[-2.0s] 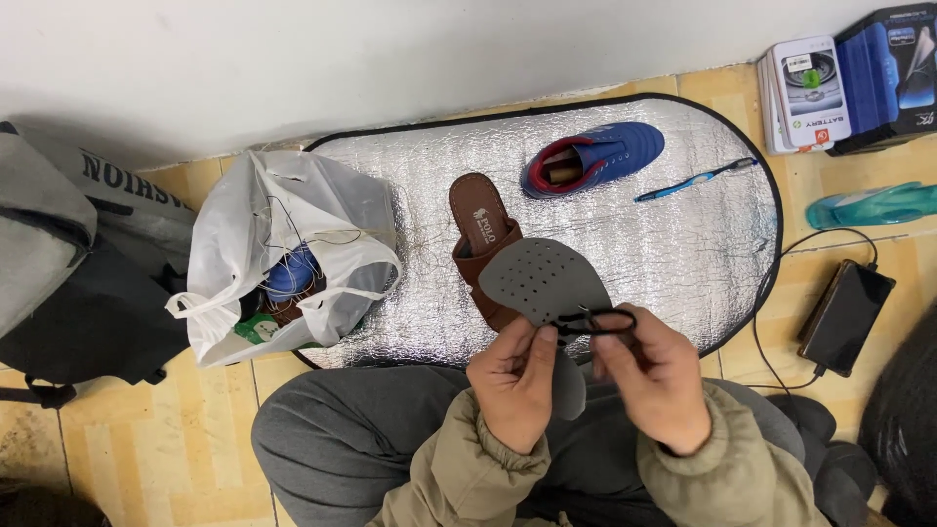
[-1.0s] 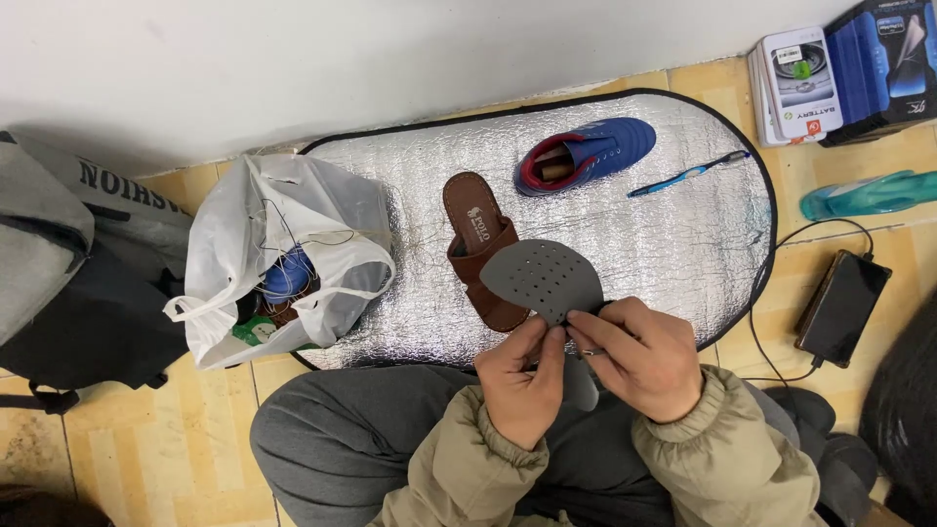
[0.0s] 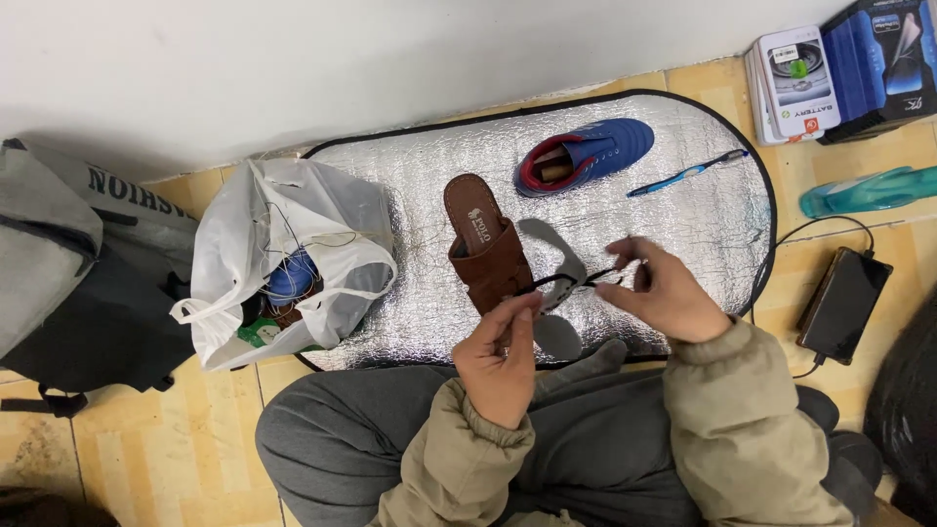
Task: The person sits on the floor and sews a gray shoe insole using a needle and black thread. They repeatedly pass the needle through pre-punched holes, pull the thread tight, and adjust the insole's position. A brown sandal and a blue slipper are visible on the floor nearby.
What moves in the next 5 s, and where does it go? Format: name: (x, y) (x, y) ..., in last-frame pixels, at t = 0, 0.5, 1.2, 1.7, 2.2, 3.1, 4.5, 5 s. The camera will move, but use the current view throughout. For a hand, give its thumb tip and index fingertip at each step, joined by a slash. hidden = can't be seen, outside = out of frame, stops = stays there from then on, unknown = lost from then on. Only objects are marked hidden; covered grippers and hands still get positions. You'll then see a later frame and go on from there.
gray perforated insole: (561, 284) (571, 279) (547, 289) (534, 291) (518, 273) (498, 249) (483, 243) (478, 247)
black lace thread: (565, 281) (553, 276) (561, 292) (533, 313) (521, 277) (516, 273) (515, 275) (511, 281)
wooden-handled sewing awl: (615, 285) (621, 243) (597, 239) (550, 231) stops
left hand: (526, 311)/(535, 296) (556, 307)/(534, 280) (546, 295)/(529, 283) (538, 333)/(538, 298) (508, 303)/(515, 292) (496, 290)/(508, 268) (483, 293)/(487, 272) (482, 292)/(485, 276)
right hand: (611, 283)/(619, 258) (625, 254)/(636, 234) (587, 283)/(564, 266) (548, 310)/(541, 305) (537, 292)/(537, 266) (529, 291)/(528, 259) (525, 293)/(529, 280) (534, 301)/(537, 293)

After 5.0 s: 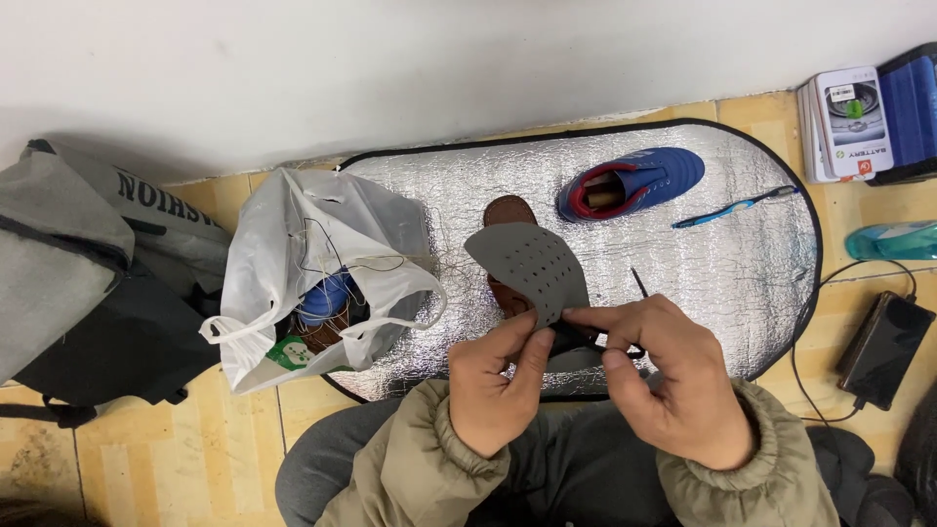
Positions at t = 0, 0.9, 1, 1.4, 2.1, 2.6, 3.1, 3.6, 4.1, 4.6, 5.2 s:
gray perforated insole: (543, 296) (540, 298) (539, 298) (538, 299) (539, 300) (533, 299) (552, 303) (538, 348) (551, 312) (542, 297) (559, 301)
black lace thread: (578, 335) (575, 334) (575, 336) (572, 334) (570, 334) (576, 332) (611, 286) (530, 299) (546, 306) (561, 319) (581, 328)
left hand: (543, 342)/(547, 326) (547, 350)/(548, 332) (544, 349)/(548, 333) (547, 351)/(549, 332) (548, 351)/(552, 335) (543, 346)/(544, 332) (534, 340)/(534, 322) (511, 325)/(512, 301) (541, 351)/(541, 330) (554, 357)/(555, 337) (553, 369)/(570, 345)
right hand: (606, 360)/(609, 353) (589, 353)/(592, 341) (586, 357)/(591, 337) (583, 355)/(587, 336) (570, 358)/(576, 331) (595, 355)/(596, 347) (628, 299)/(650, 236) (596, 373)/(570, 364) (594, 360)/(584, 333) (576, 351)/(575, 340) (601, 361)/(602, 365)

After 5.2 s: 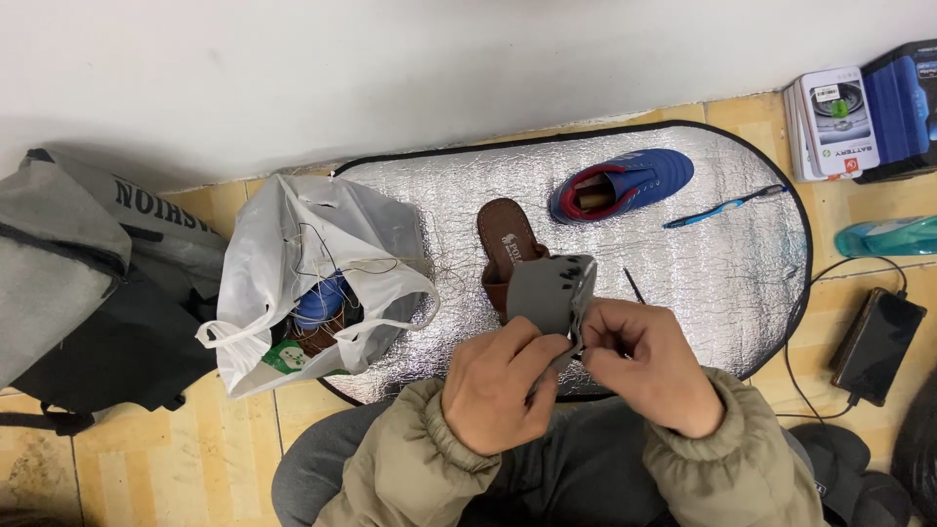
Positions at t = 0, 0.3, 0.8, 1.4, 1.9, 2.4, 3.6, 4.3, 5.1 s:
gray perforated insole: (552, 300) (530, 345) (518, 317) (527, 331) (516, 324) (528, 336) stops
black lace thread: (574, 326) (542, 340) (547, 347) (553, 356) (552, 351) (558, 346) (568, 365) (581, 385) (594, 388)
left hand: (547, 368)/(563, 344) (514, 357)/(528, 341) (480, 338)/(451, 270) (533, 352)/(545, 334) (522, 344)/(532, 337) (540, 332)/(527, 360) (515, 348)/(538, 345) (521, 354)/(533, 373) (520, 351)/(538, 361)
right hand: (594, 359)/(596, 363) (576, 354)/(553, 328) (561, 351)/(560, 333) (558, 350)/(557, 341) (563, 354)/(563, 349) (557, 346)/(557, 332) (582, 359)/(579, 345) (568, 373)/(565, 358) (559, 376)/(562, 344)

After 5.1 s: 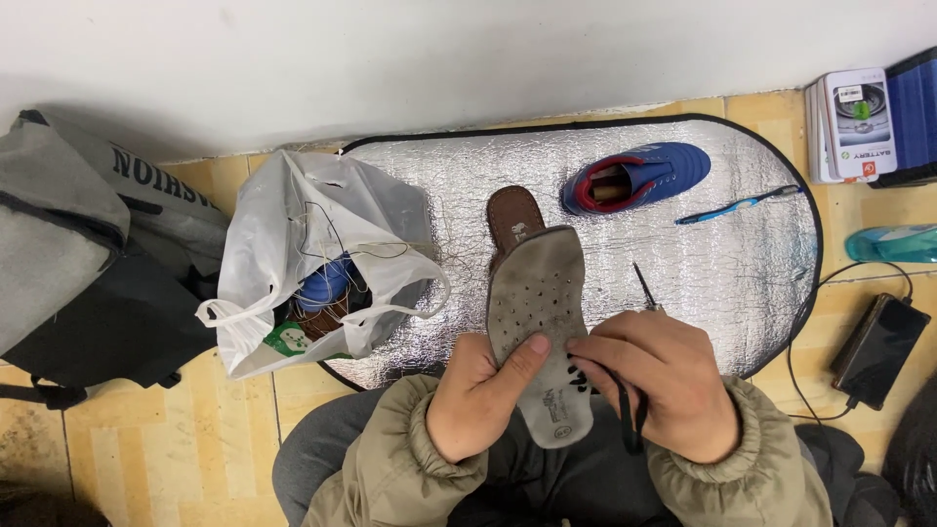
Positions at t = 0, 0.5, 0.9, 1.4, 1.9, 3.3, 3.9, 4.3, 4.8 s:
gray perforated insole: (539, 335) (534, 328) (532, 320) (529, 322) (532, 320) (543, 338) (541, 286) (537, 290) (536, 293)
black lace thread: (612, 388) (608, 340) (584, 344) (587, 342) (585, 347) (583, 389) (572, 337) (561, 338) (565, 335)
left hand: (537, 347)/(553, 358) (534, 344)/(530, 380) (532, 340)/(522, 382) (527, 337)/(526, 371) (531, 338)/(528, 374) (554, 354)/(557, 329) (528, 315)/(502, 279) (543, 333)/(548, 333) (546, 329)/(556, 329)
right hand: (575, 374)/(580, 342) (571, 366)/(575, 338) (595, 356)/(606, 327) (593, 359)/(602, 329) (584, 361)/(590, 331) (582, 364)/(580, 364) (589, 330)/(590, 320) (577, 332)/(577, 323) (572, 332)/(565, 326)

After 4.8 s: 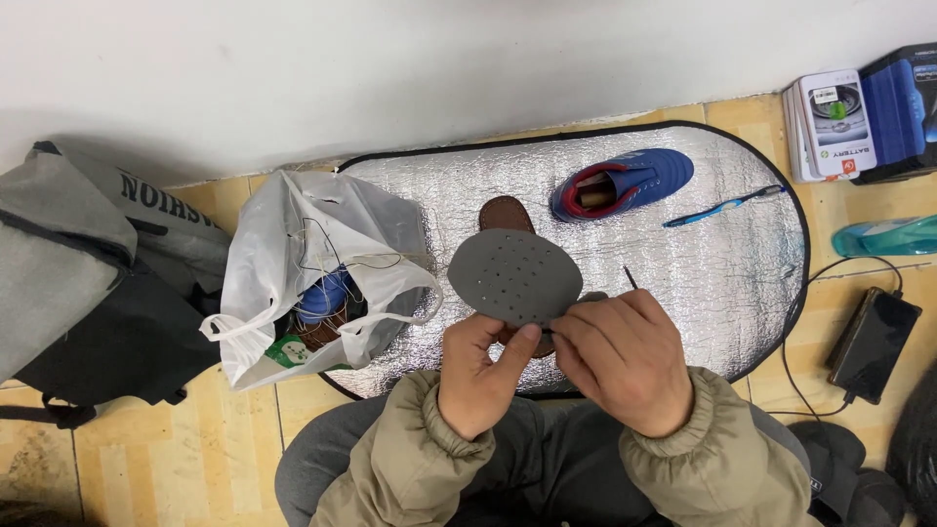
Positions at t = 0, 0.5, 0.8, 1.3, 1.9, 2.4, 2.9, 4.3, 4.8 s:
black lace thread: (549, 331) (558, 333) (561, 331) (559, 326) (559, 336) (584, 330) (559, 340) (559, 329) (552, 328)
left hand: (533, 327)/(543, 327) (530, 336)/(536, 332) (530, 339)/(537, 336) (525, 333)/(529, 335) (530, 339)/(535, 338) (530, 343)/(535, 342) (531, 341)/(535, 342) (532, 321)/(492, 275) (533, 316)/(514, 297)
right hand: (556, 328)/(549, 323) (567, 338)/(562, 322) (558, 343)/(550, 324) (577, 337)/(574, 318) (563, 355)/(562, 318) (553, 348)/(554, 329) (564, 339)/(568, 329) (571, 314)/(562, 352) (575, 307)/(560, 319)

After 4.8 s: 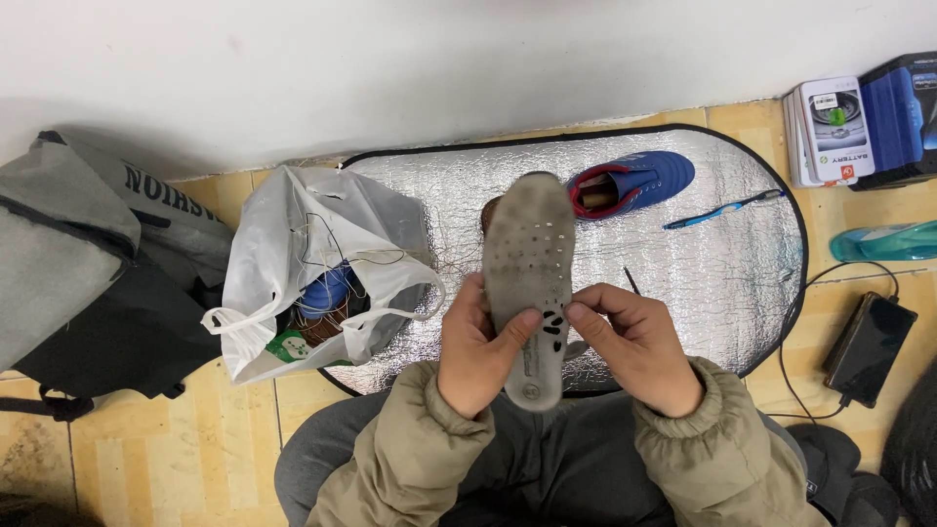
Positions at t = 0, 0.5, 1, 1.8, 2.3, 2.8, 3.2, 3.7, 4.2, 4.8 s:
gray perforated insole: (530, 291) (555, 284) (554, 278) (555, 285) (564, 276) (557, 273) (553, 276) (559, 275) (567, 271) (557, 283)
black lace thread: (553, 326) (554, 334) (553, 327) (551, 333) (550, 330) (548, 325) (550, 329) (545, 325) (541, 320) (504, 320)
left hand: (535, 315)/(516, 296) (541, 316)/(549, 305) (540, 322)/(546, 319) (543, 325)/(543, 324) (534, 330)/(540, 336) (533, 342)/(529, 342) (534, 344)/(535, 337) (523, 337)/(524, 328) (520, 314)/(518, 322) (474, 304)/(479, 317)
right hand: (577, 306)/(561, 318) (569, 321)/(561, 339) (572, 305)/(564, 326) (569, 315)/(568, 332) (575, 309)/(566, 325) (576, 315)/(579, 322) (574, 324)/(578, 323) (574, 323)/(581, 322) (576, 311)/(580, 322) (583, 307)/(577, 331)

